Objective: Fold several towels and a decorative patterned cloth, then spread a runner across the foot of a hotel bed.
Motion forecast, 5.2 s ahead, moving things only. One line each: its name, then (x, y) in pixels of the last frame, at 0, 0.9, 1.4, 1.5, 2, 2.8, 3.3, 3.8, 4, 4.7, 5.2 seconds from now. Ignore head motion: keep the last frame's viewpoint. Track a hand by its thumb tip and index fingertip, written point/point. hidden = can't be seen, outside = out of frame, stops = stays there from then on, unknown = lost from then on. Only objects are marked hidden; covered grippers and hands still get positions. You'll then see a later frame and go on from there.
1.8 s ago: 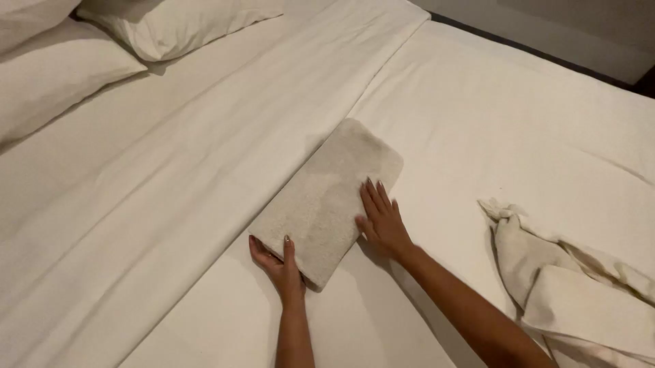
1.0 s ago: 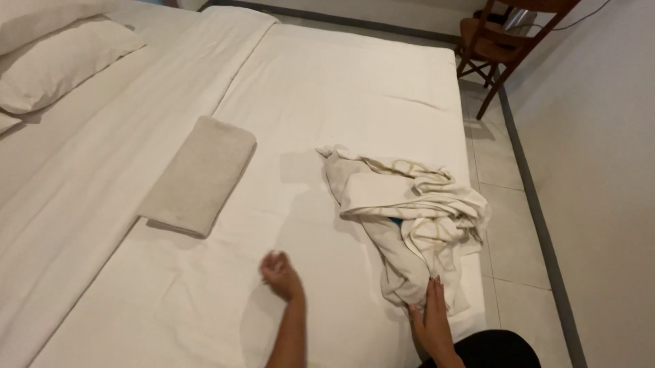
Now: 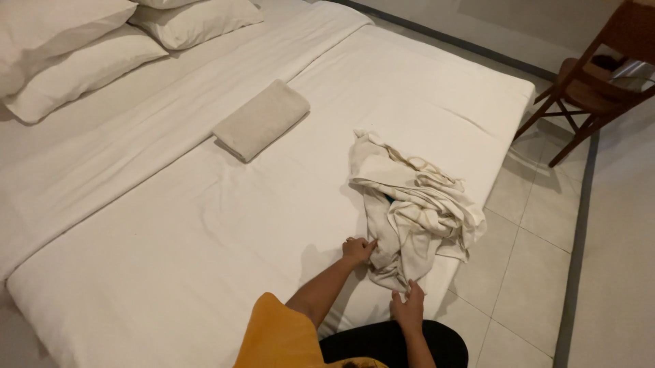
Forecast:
off-white bath towel: (389, 245) (361, 209) (381, 242) (384, 242) (387, 242) (380, 246) (423, 263) (425, 270) (428, 295) (363, 257) (369, 265)
left hand: (379, 240)/(366, 248) (350, 148)/(371, 138) (386, 297)/(386, 244) (380, 306)/(377, 249) (356, 216)/(355, 227) (422, 288)/(425, 268) (403, 307)/(378, 264) (316, 236)/(328, 229) (303, 242)/(323, 240) (391, 280)/(399, 282) (358, 284)/(363, 279)
right hand: (394, 291)/(412, 278) (381, 274)/(421, 238) (424, 274)/(419, 266) (427, 268)/(421, 262) (445, 258)/(465, 240) (451, 283)/(448, 267) (622, 319)/(596, 312) outside outside (399, 303)/(427, 269) (431, 287)/(435, 284)

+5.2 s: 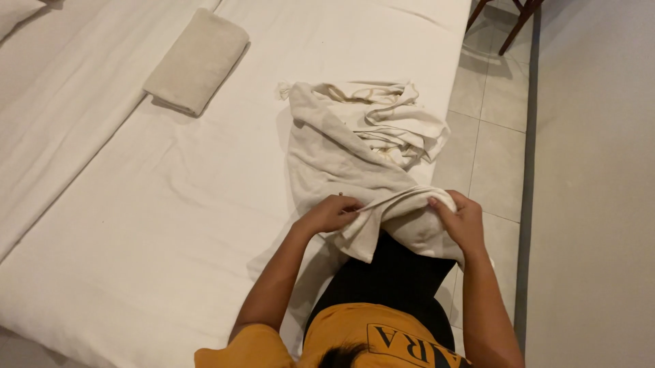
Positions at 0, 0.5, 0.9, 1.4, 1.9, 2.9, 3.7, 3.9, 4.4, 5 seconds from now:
off-white bath towel: (368, 194) (374, 194) (371, 189) (359, 187) (368, 184) (366, 180) (360, 180) stops
left hand: (358, 215)/(361, 209) (359, 205)/(364, 198) (363, 204)/(359, 196) (396, 226)/(396, 209) (356, 212)/(353, 208) (381, 218)/(385, 211) (394, 221)/(401, 214) (394, 221)/(401, 214) (388, 220)/(396, 213) (393, 223)/(407, 216)
right hand: (429, 201)/(432, 197) (451, 200)/(451, 203) (449, 200)/(449, 204) (436, 208)/(441, 205) (436, 209)/(443, 205) (411, 220)/(409, 212) (407, 229)/(407, 225) (406, 229)/(407, 224) (400, 225)/(401, 217) (398, 228)/(406, 209)

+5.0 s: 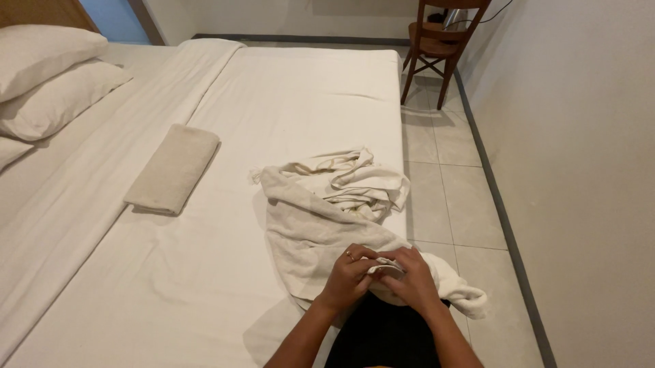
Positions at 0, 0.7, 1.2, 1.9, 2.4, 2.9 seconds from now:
off-white bath towel: (333, 237) (337, 237) (330, 235) (330, 240) (367, 251) (385, 249)
left hand: (371, 273)/(381, 263) (366, 258)/(367, 255) (374, 260)/(377, 253) (383, 269)/(381, 258) (365, 257)/(359, 253) (298, 234)/(299, 227)
right hand: (380, 276)/(382, 257) (401, 259)/(395, 251) (402, 261)/(405, 235) (397, 267)/(400, 263) (432, 243)/(437, 242) (491, 247)/(498, 251)

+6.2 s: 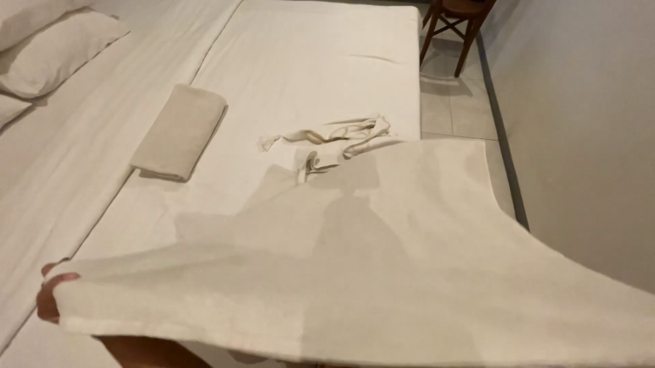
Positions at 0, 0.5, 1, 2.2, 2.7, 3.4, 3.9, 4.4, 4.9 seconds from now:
off-white bath towel: (368, 266) (381, 240) (345, 243) (327, 202) (316, 173) (321, 216) (323, 255) (320, 251) (330, 250)
left hand: (39, 305)/(29, 279) (220, 184)/(197, 171) (230, 249)/(219, 255) (93, 146)/(94, 170) (67, 149)/(70, 151) (189, 325)/(191, 328) (181, 362)/(170, 360) (279, 226)/(264, 216) (255, 242)/(238, 247)

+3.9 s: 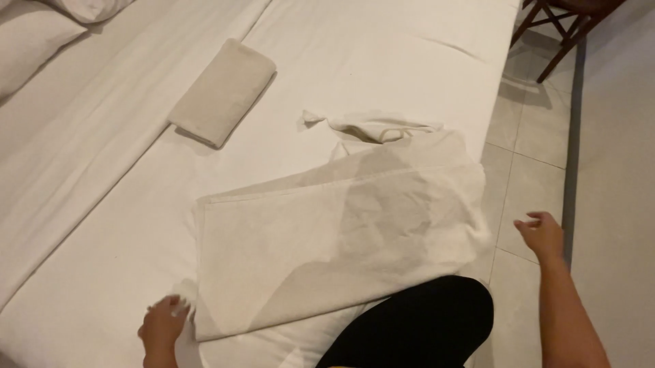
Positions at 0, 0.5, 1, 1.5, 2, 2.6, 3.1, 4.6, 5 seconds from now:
off-white bath towel: (343, 240) (341, 234) (351, 236) (354, 232) (366, 221) (356, 227) (361, 231) (330, 177) (338, 184)
left hand: (191, 302)/(182, 297) (307, 203)/(295, 188) (280, 213)/(263, 213) (251, 213)/(232, 210) (234, 198)/(232, 179) (277, 198)/(269, 194) (271, 235)/(270, 225) (292, 228)/(296, 230) (273, 219)/(268, 213)
right hand: (512, 219)/(528, 213) (440, 180)/(436, 165) (473, 174)/(471, 169) (452, 152)/(456, 145) (449, 148)/(458, 145) (463, 154)/(471, 143) (508, 176)/(521, 171) (368, 252)/(366, 254) (425, 219)/(420, 213)

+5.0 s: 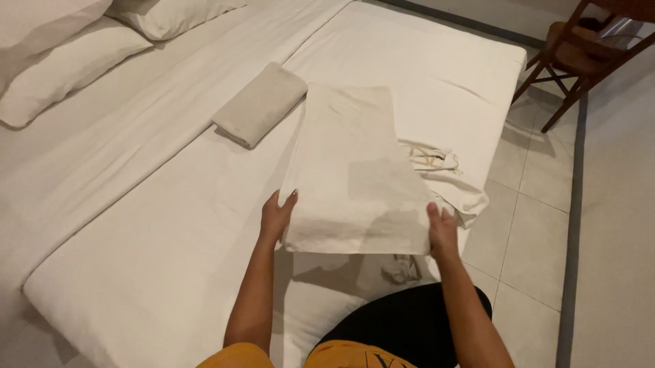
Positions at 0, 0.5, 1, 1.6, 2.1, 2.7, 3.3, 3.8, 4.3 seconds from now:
off-white bath towel: (353, 179) (377, 272) (369, 222) (369, 211) (371, 220) (377, 211) (369, 207) stops
left hand: (296, 193)/(291, 192) (307, 323)/(288, 311) (319, 221)/(326, 225) (325, 246)/(321, 246) (324, 208)/(319, 218) (323, 169)/(319, 170) (329, 240)/(319, 243) (325, 247)/(304, 248) (291, 250)/(285, 236)
right hand: (431, 206)/(426, 204) (506, 351)/(528, 358) (428, 236)/(426, 237) (422, 242)/(426, 244) (416, 206)/(422, 208) (421, 166)/(424, 167) (425, 231)/(424, 241) (419, 239)/(436, 236) (438, 240)/(440, 217)

